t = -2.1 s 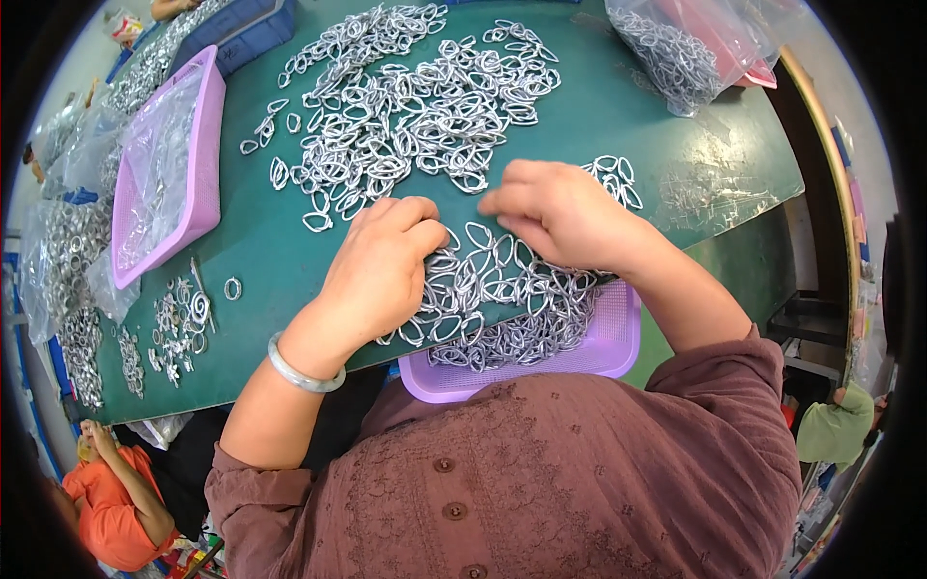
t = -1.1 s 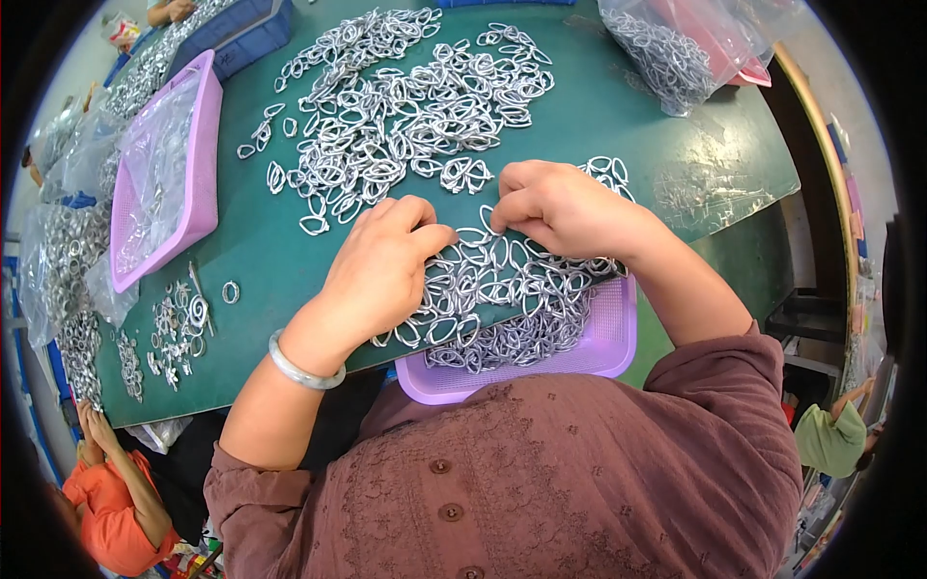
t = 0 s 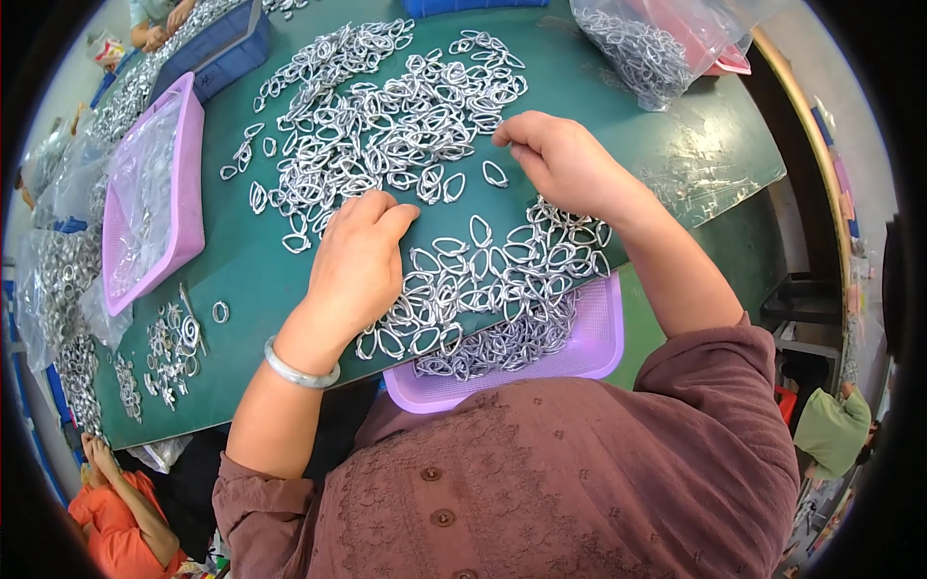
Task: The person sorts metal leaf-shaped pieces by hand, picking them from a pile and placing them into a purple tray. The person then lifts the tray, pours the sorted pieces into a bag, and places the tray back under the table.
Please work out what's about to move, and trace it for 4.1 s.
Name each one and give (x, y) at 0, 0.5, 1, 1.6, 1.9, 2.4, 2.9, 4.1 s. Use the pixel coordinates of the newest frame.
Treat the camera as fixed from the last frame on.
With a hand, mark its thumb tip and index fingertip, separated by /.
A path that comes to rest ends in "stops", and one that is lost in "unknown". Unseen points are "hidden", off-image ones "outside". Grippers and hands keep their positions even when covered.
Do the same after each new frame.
silver leaf-shaped metal piece: (494, 174) (465, 201) hidden hidden hidden hidden hidden hidden
left hand: (385, 233)/(411, 210) (396, 225)/(424, 190) (385, 226)/(409, 207) (375, 222)/(397, 191) (375, 220)/(399, 186) (360, 216)/(382, 194) (383, 234)/(412, 215) (370, 239)/(407, 203)
right hand: (513, 152)/(504, 148) (487, 203)/(472, 197) (477, 196)/(474, 191) (462, 208)/(459, 200) (435, 193)/(426, 182) (442, 205)/(421, 192) (456, 214)/(426, 203) (453, 203)/(431, 190)

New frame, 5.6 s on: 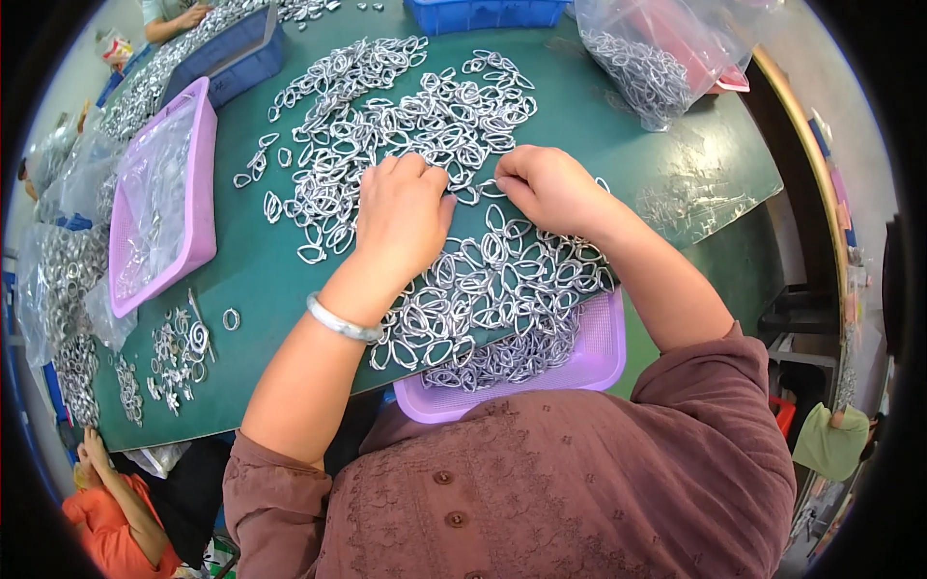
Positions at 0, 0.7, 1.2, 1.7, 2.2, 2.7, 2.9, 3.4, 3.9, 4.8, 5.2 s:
silver leaf-shaped metal piece: hidden hidden (459, 192) (443, 221) (449, 240) (449, 240) (449, 240) hidden hidden hidden hidden
silver leaf-shaped metal piece: hidden hidden hidden (473, 156) (471, 157) (471, 169) (466, 181) (474, 205) (474, 205) hidden hidden
silver leaf-shaped metal piece: hidden hidden hidden hidden hidden hidden hidden hidden hidden (464, 168) (469, 194)
left hand: (446, 198)/(443, 185) (441, 194)/(447, 179) (438, 201)/(446, 191) (428, 222)/(437, 209) (412, 204)/(422, 187) (431, 230)/(444, 226) (428, 229)/(446, 226) (427, 221)/(450, 206) (421, 222)/(452, 210) (424, 226)/(461, 212) (414, 218)/(445, 200)
right hand: (502, 182)/(504, 183) (499, 209)/(484, 205) (489, 198)/(480, 194) (507, 199)/(497, 189) (492, 187)/(483, 173) (479, 182)/(479, 160) (482, 188)/(474, 173) (501, 187)/(495, 179) (515, 166)/(498, 163) (491, 184)/(475, 173) (494, 191)/(475, 187)

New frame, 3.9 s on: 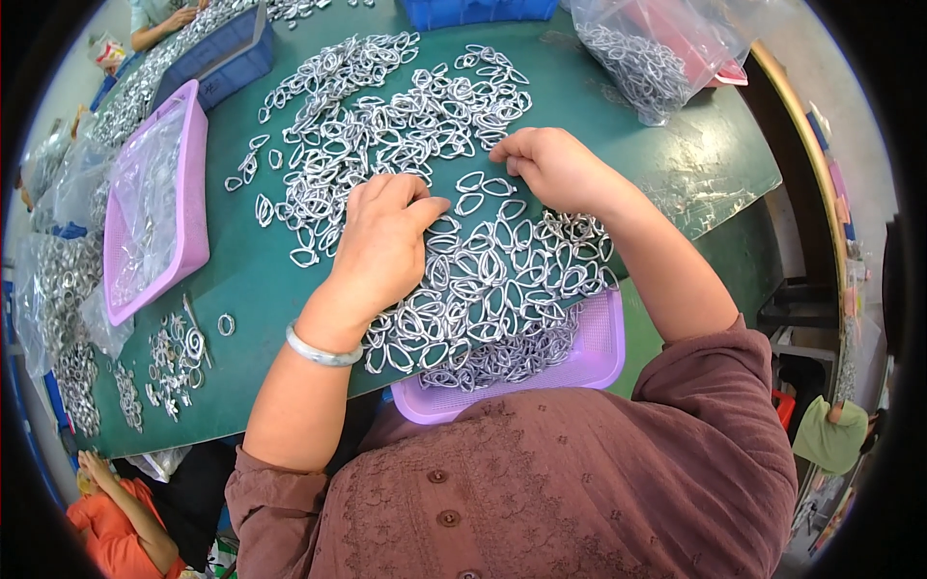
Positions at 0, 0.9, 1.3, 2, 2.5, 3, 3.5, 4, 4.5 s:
silver leaf-shaped metal piece: hidden (457, 165) (463, 192) hidden hidden hidden hidden hidden hidden
left hand: (414, 222)/(446, 209) (417, 226)/(455, 211) (406, 218)/(438, 198) (393, 208)/(416, 183) (404, 219)/(438, 200) (392, 208)/(422, 185) (363, 193)/(383, 180) (362, 194)/(379, 182) (364, 196)/(384, 177)
right hand: (509, 163)/(492, 159) (484, 181)/(468, 170) (488, 188)/(469, 184) (494, 175)/(473, 172) (486, 178)/(469, 172) (480, 175)/(472, 174) (472, 180)/(464, 175) (455, 166)/(445, 167) (460, 178)/(441, 169)

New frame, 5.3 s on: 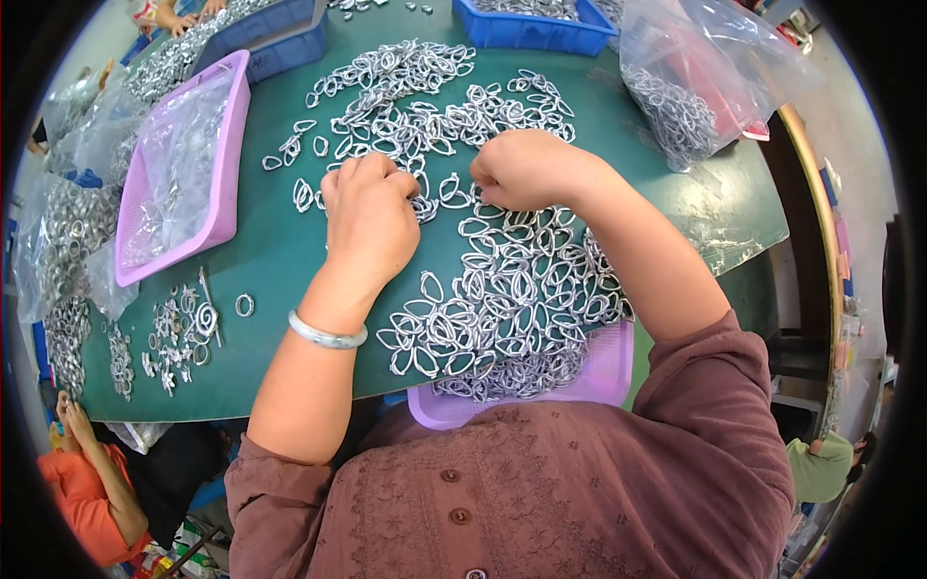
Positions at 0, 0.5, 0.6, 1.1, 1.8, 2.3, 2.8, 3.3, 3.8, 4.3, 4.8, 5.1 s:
silver leaf-shaped metal piece: hidden hidden hidden hidden hidden hidden hidden (417, 230) (421, 238) (434, 249) stops
left hand: (397, 197)/(413, 192) (401, 194)/(414, 191) (399, 193)/(414, 191) (377, 202)/(391, 194) (413, 223)/(416, 212) (425, 224)/(428, 219) (419, 241)/(422, 231) (398, 244)/(404, 226) (402, 243)/(403, 231) (399, 253)/(406, 243) (375, 239)/(386, 232) (361, 241)/(371, 231)
right hand: (492, 198)/(483, 186) (467, 183)/(463, 181) (468, 182)/(464, 181) (458, 217)/(448, 201) (480, 192)/(471, 190) (465, 196)/(459, 184) (461, 208)/(447, 191) (454, 194)/(453, 186) (482, 204)/(471, 190) (494, 215)/(480, 205) (479, 232)/(459, 219) (464, 258)/(434, 239)

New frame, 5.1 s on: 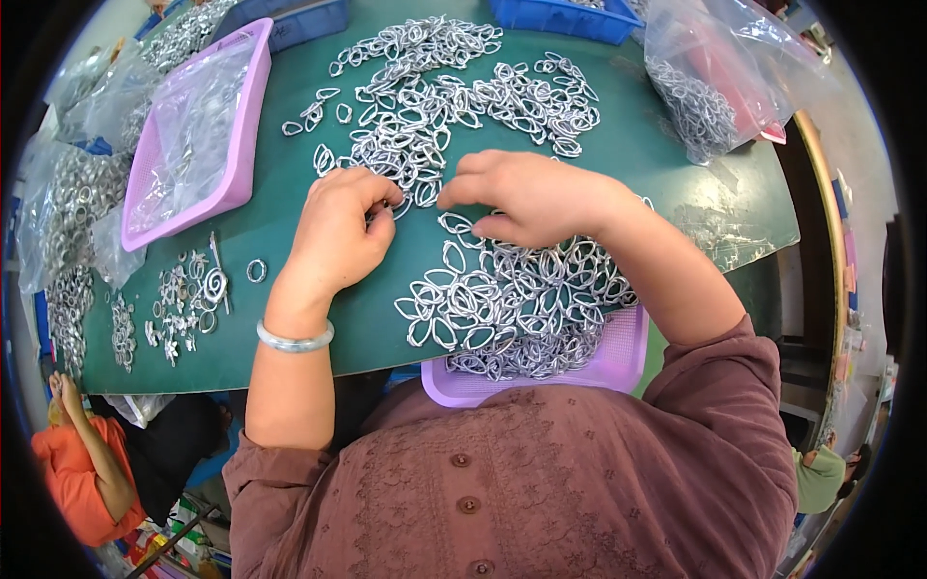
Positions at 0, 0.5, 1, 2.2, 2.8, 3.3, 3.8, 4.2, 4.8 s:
left hand: (380, 210)/(391, 201) (388, 208)/(399, 194) (413, 221)/(423, 207) (423, 225)/(457, 205) (403, 209)/(428, 192) (378, 200)/(394, 189) (400, 210)/(421, 191) (400, 209)/(420, 193) (453, 204)/(465, 172)
right hand: (485, 232)/(455, 211) (462, 206)/(457, 198) (474, 201)/(461, 191) (461, 176)/(449, 157) (471, 156)/(452, 142) (433, 166)/(430, 149) (487, 172)/(491, 169) (517, 162)/(517, 156) (510, 154)/(493, 146)

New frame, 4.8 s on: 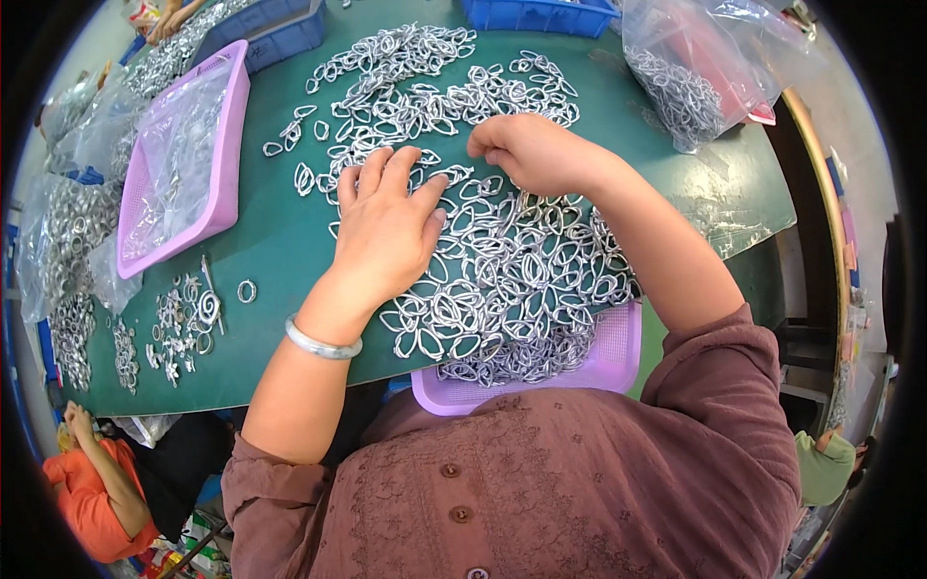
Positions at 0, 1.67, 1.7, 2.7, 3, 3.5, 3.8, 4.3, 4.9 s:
silver leaf-shaped metal piece: hidden hidden hidden (384, 215) (386, 215) (393, 224) (400, 244) hidden hidden
left hand: (434, 213)/(444, 180) (419, 154)/(418, 155) (416, 152)/(414, 154) (297, 284)/(296, 262) (376, 247)/(376, 224) (383, 243)/(382, 239) (381, 255)/(378, 245) (389, 257)/(401, 227) (461, 348)/(425, 261)
right hand: (489, 158)/(472, 151) (480, 188)/(475, 183) (475, 187)/(471, 182) (426, 193)/(421, 183) (465, 196)/(458, 190) (442, 185)/(444, 181) (444, 190)/(434, 176) (461, 221)/(443, 208) (510, 230)/(479, 190)

